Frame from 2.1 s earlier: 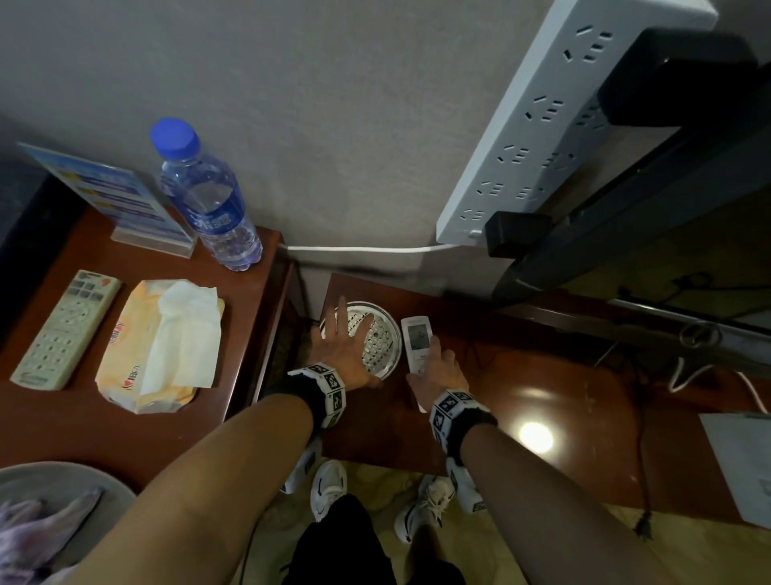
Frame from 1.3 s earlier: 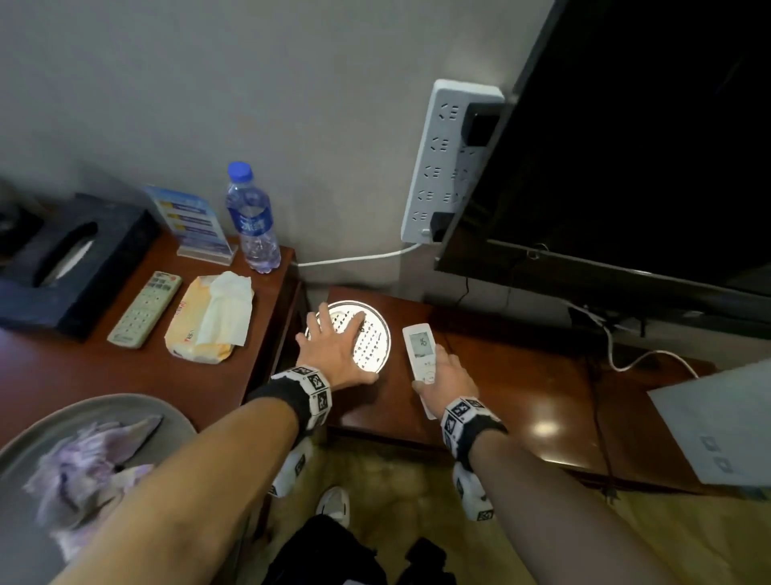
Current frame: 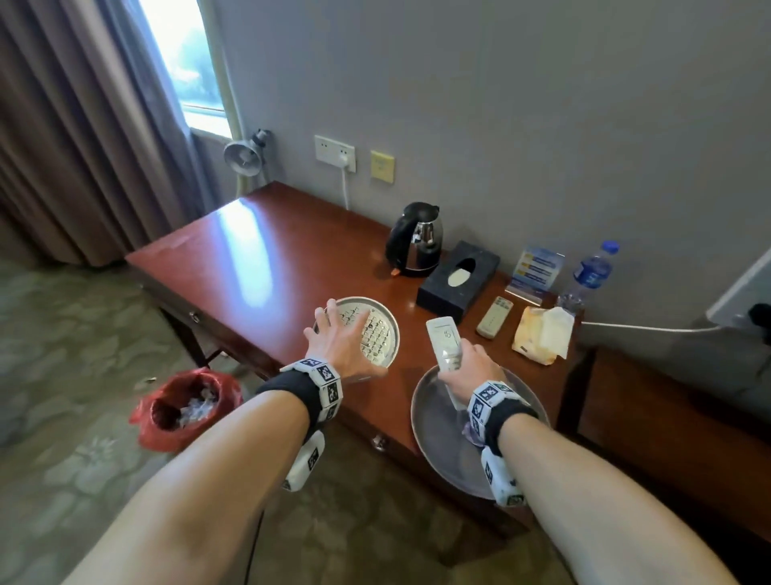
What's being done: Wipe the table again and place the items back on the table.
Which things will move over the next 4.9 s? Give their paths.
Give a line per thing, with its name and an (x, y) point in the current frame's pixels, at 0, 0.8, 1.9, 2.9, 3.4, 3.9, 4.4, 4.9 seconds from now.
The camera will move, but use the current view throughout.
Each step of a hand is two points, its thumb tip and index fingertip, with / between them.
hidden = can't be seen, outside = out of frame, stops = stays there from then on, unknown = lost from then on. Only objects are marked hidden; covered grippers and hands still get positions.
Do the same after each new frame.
round perforated metal dish: (363, 334) (296, 253) (332, 230) (336, 229) (336, 229) (336, 229) hidden hidden
white air-conditioner remote: (447, 351) (360, 272) (369, 243) (371, 241) (371, 241) (371, 241) hidden hidden
left hand: (388, 372)/(365, 310) (311, 275)/(300, 237) (332, 243)/(341, 221) (334, 231)/(343, 218) (344, 233)/(353, 224) (404, 296)/(425, 277) (597, 377)/(613, 354) outside
right hand: (439, 373)/(455, 350) (353, 281)/(367, 269) (359, 243)/(379, 238) (354, 238)/(370, 238) (366, 255)/(383, 252) (436, 351)/(466, 357) (657, 491)/(704, 499) outside

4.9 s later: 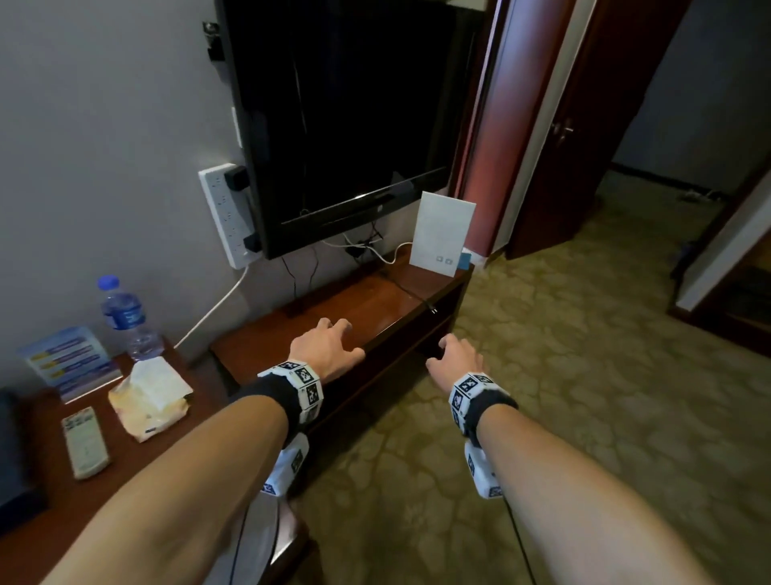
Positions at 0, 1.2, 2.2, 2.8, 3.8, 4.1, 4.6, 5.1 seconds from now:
white standing sign: (441, 234) (441, 234) (441, 234) (441, 234) (440, 241) (441, 246) (438, 259) (416, 314)
blue card: (465, 261) (465, 261) (465, 261) (456, 257) (473, 227) (473, 217) (472, 222) (443, 252)
left hand: (362, 347)/(350, 321) (469, 221)/(456, 214) (476, 212)/(452, 197) (470, 223)/(451, 203) (462, 208)/(452, 210) (463, 205)/(451, 206) (470, 212)/(454, 213) (450, 244)/(428, 250)
right hand: (434, 358)/(441, 343) (504, 228)/(506, 224) (475, 235)/(462, 227) (461, 258)/(454, 257) (479, 225)/(474, 226) (478, 216)/(473, 216) (474, 220)/(465, 221) (443, 246)/(431, 250)

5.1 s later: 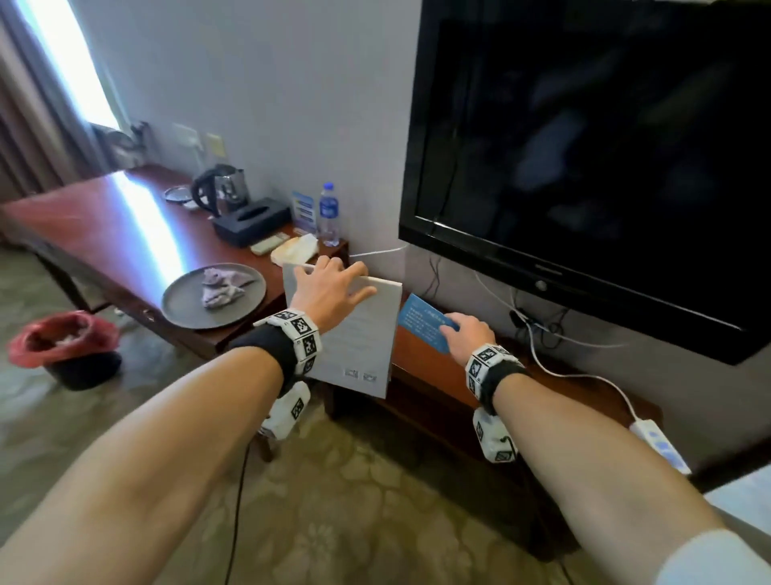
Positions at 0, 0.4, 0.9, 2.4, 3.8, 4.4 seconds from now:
white standing sign: (343, 330) (187, 254) (71, 225) (81, 138) (109, 126) (102, 122)
blue card: (428, 323) (274, 262) (166, 226) (124, 153) (145, 149) (139, 156)
left hand: (374, 287)/(362, 275) (197, 210)/(191, 202) (75, 178)/(71, 175) (89, 115)/(89, 116) (120, 107)/(123, 104) (103, 122)/(106, 109)
right hand: (443, 324)/(441, 320) (292, 263)/(293, 261) (181, 225)/(184, 228) (135, 155)/(140, 158) (155, 150)/(162, 153) (149, 156)/(158, 158)

